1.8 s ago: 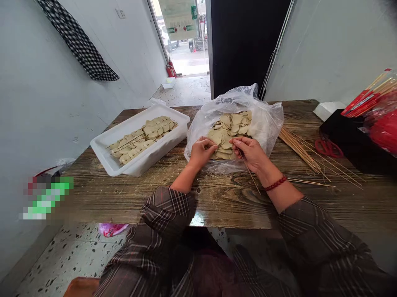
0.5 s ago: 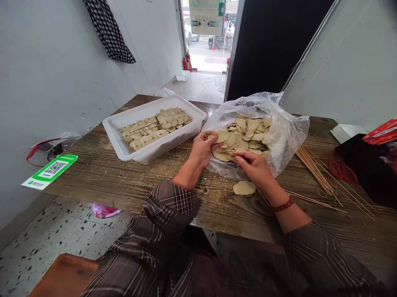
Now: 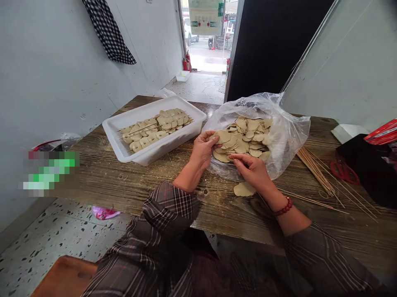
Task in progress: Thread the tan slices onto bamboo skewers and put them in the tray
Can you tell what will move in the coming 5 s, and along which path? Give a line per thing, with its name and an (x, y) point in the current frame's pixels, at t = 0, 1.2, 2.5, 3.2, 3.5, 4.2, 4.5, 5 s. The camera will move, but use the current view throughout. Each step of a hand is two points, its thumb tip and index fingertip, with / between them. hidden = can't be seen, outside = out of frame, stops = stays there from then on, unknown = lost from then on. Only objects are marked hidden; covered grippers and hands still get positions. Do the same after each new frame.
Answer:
left hand: (222, 136)/(216, 135) (224, 140)/(222, 137) (227, 141)/(220, 134) (228, 147)/(222, 132) (225, 142)/(220, 132) (226, 141)/(221, 137) (227, 142)/(223, 138) (228, 143)/(223, 138)

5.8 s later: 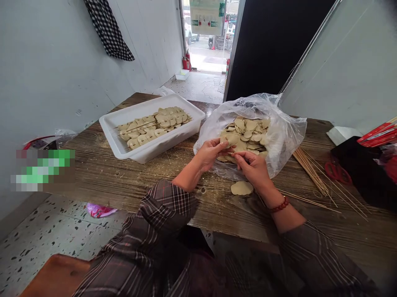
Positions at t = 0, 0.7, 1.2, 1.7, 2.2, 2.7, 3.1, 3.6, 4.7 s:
bamboo skewer: (245, 167) (243, 167) (246, 167) (264, 159) (261, 160) (261, 160) (260, 160) (261, 160) (239, 167)
tan oval slice: (228, 140) (225, 138) (238, 146) (261, 130) (257, 132) (255, 132) (254, 133) (256, 133) (228, 151)
tan oval slice: (242, 188) (242, 188) (242, 188) (242, 188) (244, 186) (243, 187) (244, 188) (233, 152) (215, 132)
left hand: (231, 142)/(232, 143) (229, 140)/(227, 139) (239, 146)/(236, 148) (244, 176)/(243, 177) (238, 187)/(241, 184) (243, 180)/(242, 183) (243, 180)/(244, 183) (232, 148)/(230, 148) (213, 136)/(209, 133)
right hand: (235, 156)/(231, 157) (233, 158)/(229, 158) (237, 155)/(235, 160) (261, 139)/(257, 141) (257, 140)/(253, 143) (256, 142)/(252, 144) (255, 142)/(251, 144) (257, 142)/(253, 143) (233, 160)/(229, 160)

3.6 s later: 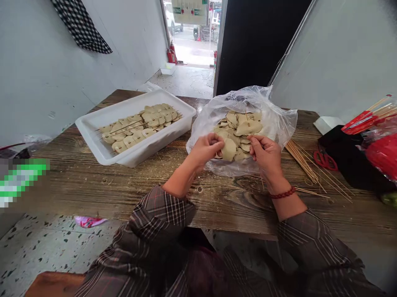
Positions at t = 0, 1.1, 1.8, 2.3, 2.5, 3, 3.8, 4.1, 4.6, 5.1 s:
bamboo skewer: (256, 155) (235, 164) (234, 163) (235, 162) (235, 162) (234, 163) (235, 162) stops
tan oval slice: (249, 128) (223, 148) (222, 148) (224, 147) (223, 146) (222, 147) (223, 147) (225, 146) (227, 144) (227, 143)
tan oval slice: (228, 148) (207, 130) (204, 130) (208, 130) (210, 131) (209, 132) (211, 134) (214, 133) (218, 133) (217, 134)
left hand: (226, 145)/(224, 145) (206, 134)/(201, 131) (205, 131)/(199, 130) (211, 133)/(204, 134) (212, 133)/(204, 133) (208, 131)/(204, 132) (212, 133)/(206, 134) (214, 134)/(209, 135) (220, 136)/(216, 134) (217, 134)/(216, 135)
right hand: (251, 138)/(247, 139) (228, 157)/(224, 157) (227, 157)/(224, 158) (228, 156)/(225, 157) (228, 156)/(225, 156) (228, 157)/(224, 157) (228, 156)/(225, 156) (228, 155)/(224, 158) (230, 151)/(227, 154) (230, 152)/(226, 154)

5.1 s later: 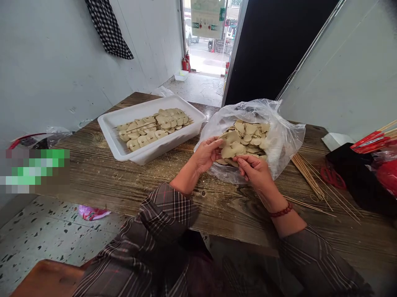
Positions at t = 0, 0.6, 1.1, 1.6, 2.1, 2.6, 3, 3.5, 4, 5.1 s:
bamboo skewer: (243, 167) (241, 173) (244, 179) (246, 179) (241, 167) (237, 168) (238, 168) (238, 166) (262, 158) (252, 161)
tan oval slice: (234, 150) (232, 153) (233, 161) (233, 160) (225, 146) (223, 148) (225, 149) (230, 154) (259, 140) (243, 148)
tan oval slice: (226, 140) (225, 142) (228, 148) (230, 148) (220, 134) (221, 136) (222, 138) (227, 144) (259, 130) (240, 137)
left hand: (226, 141)/(224, 142) (231, 145)/(230, 142) (238, 151)/(235, 152) (239, 152)/(237, 149) (220, 135)/(221, 134) (221, 133)/(224, 133) (226, 138)/(226, 137) (233, 145)/(232, 143) (220, 139)/(221, 138) (214, 137)/(212, 138)
right hand: (237, 159)/(232, 161) (236, 159)/(237, 154) (238, 159)/(237, 158) (241, 156)/(242, 152) (235, 162)/(229, 160) (232, 162)/(228, 161) (233, 161)/(227, 164) (234, 161)/(230, 166) (259, 147)/(253, 150) (246, 153)/(241, 158)

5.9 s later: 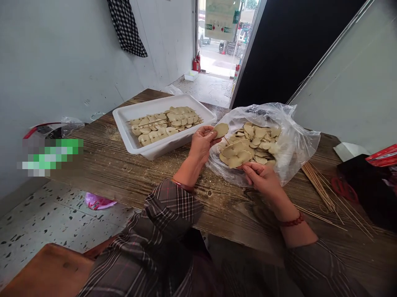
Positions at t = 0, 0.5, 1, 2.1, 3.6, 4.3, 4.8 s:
tan oval slice: (239, 159) (240, 159) (241, 158) (239, 160) (241, 158) (240, 157) (234, 153)
tan oval slice: (234, 149) (235, 150) (237, 149) (234, 151) (236, 149) (236, 148) (228, 144)
tan oval slice: (220, 130) (222, 131) (228, 134) (222, 136) (230, 137) (230, 136) (222, 132)
left hand: (218, 132)/(212, 130) (221, 132)/(216, 131) (226, 135)/(221, 135) (220, 134)/(216, 134) (231, 135)/(227, 135) (229, 132)/(231, 135) (227, 131)/(229, 132)

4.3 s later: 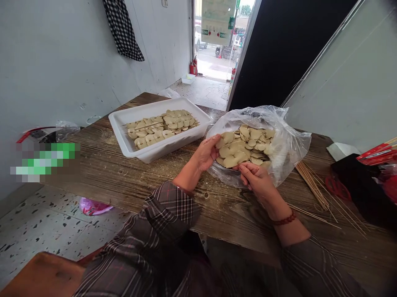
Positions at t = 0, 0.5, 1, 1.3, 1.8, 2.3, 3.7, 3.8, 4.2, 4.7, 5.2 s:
bamboo skewer: (245, 171) (241, 171) (240, 171) (241, 169) (239, 166) (242, 164) (243, 164) (243, 164) (259, 151) (260, 150) (254, 153)
tan oval slice: (236, 159) (229, 155) (232, 157) (234, 158) (234, 158) (236, 154) (240, 155) (240, 155) (250, 139) (256, 142) (250, 145)
tan oval slice: (231, 150) (224, 146) (228, 149) (230, 151) (229, 151) (232, 145) (234, 147) (234, 146) (245, 134) (252, 135) (246, 139)
tan oval slice: (225, 139) (217, 135) (222, 139) (225, 142) (225, 142) (228, 137) (229, 138) (229, 137) (242, 129) (246, 128) (241, 131)
left hand: (224, 135)/(226, 137) (222, 134)/(224, 135) (229, 138)/(228, 140) (232, 141)/(232, 142) (231, 140)/(232, 141) (239, 151)/(237, 146) (245, 158)/(241, 149) (244, 155)/(240, 147) (225, 140)/(223, 139) (230, 153)/(233, 152) (227, 154)/(231, 156)
right hand: (239, 165)/(233, 171) (237, 167)/(232, 168) (237, 167)/(232, 168) (237, 166)/(232, 169) (237, 166)/(234, 171) (240, 164)/(234, 165) (240, 163)/(236, 168) (241, 163)/(236, 167) (261, 155)/(255, 156) (262, 154)/(255, 156) (258, 156)/(252, 157)

